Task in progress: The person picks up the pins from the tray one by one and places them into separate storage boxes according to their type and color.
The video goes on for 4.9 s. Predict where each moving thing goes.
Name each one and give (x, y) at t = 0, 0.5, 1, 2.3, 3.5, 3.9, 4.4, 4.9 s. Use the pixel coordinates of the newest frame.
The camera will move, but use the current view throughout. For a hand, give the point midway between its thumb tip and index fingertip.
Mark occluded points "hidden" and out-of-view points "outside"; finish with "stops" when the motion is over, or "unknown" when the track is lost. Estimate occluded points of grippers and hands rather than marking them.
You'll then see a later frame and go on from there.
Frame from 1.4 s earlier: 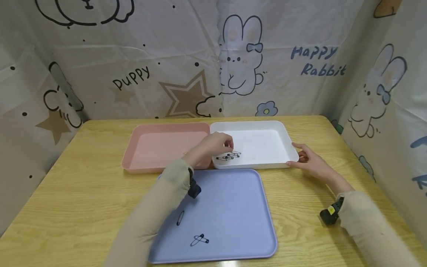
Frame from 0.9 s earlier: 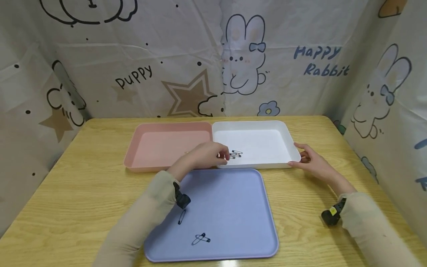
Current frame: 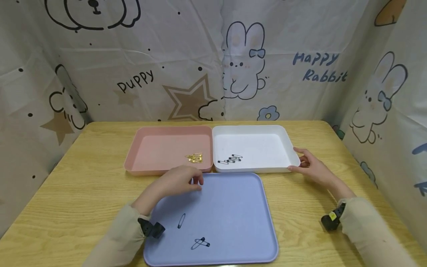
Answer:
black safety pin: (181, 221) (181, 221) (182, 221) (196, 211) (225, 175) (231, 163) (235, 159) (237, 158)
left hand: (202, 186) (187, 200) (181, 216) (193, 206) (223, 175) (229, 163) (232, 156) (235, 154)

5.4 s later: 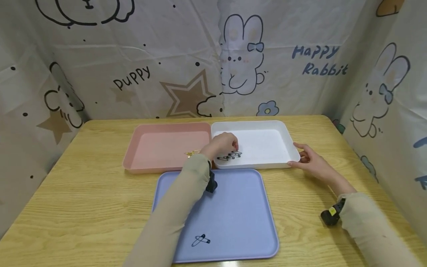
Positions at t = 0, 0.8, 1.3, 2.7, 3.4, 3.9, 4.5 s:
black safety pin: (198, 240) (198, 240) (198, 240) (198, 240) (198, 240) (197, 241) (204, 231)
left hand: (234, 149) (231, 146) (227, 150) (212, 196) (206, 232) (201, 235) (204, 226)

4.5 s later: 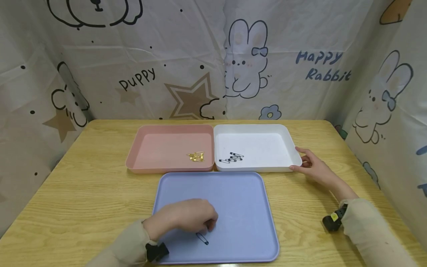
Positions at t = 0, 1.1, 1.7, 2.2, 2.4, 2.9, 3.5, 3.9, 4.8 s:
black safety pin: (206, 232) (222, 190) (231, 164) (235, 157) (235, 154) stops
left hand: (206, 227) (223, 189) (232, 163) (236, 154) (236, 151) (235, 150) (235, 147) (233, 146) (223, 158)

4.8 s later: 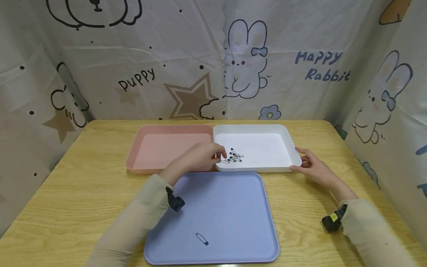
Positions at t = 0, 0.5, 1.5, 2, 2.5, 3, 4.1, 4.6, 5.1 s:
black safety pin: (202, 239) (202, 239) (202, 239) (203, 240) (203, 244) (205, 236) (228, 184) (236, 162) (238, 158)
left hand: (222, 159) (215, 176) (199, 225) (199, 237) (199, 237) (203, 229) (228, 182) (232, 163) (236, 156)

